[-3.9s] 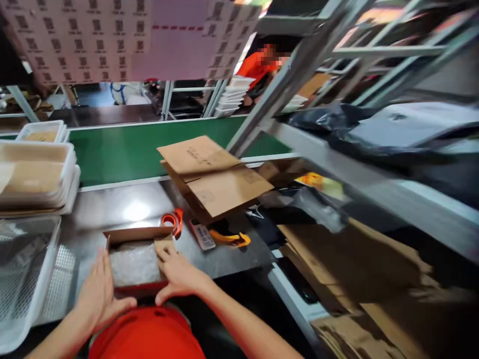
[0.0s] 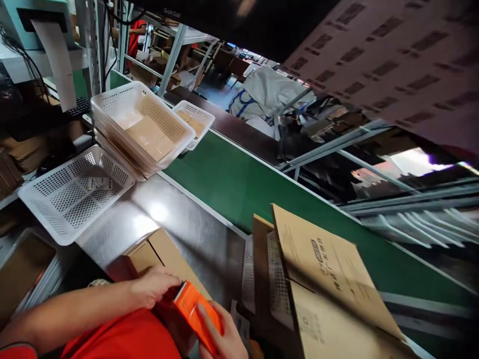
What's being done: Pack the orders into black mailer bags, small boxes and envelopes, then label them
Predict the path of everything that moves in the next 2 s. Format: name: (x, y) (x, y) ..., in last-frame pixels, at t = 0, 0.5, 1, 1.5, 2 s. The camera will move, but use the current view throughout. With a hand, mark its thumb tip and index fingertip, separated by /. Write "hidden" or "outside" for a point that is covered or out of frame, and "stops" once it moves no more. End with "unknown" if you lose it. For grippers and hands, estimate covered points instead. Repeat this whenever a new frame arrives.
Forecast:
small brown cardboard box: (159, 267) (157, 275) (157, 275) (160, 278) (178, 302)
orange tape dispenser: (195, 312) (188, 301) (182, 292) (178, 287) (177, 288)
left hand: (189, 284)/(179, 289) (142, 217)/(147, 222) (131, 222)/(133, 227) (138, 239)/(138, 234) (162, 227)/(147, 236)

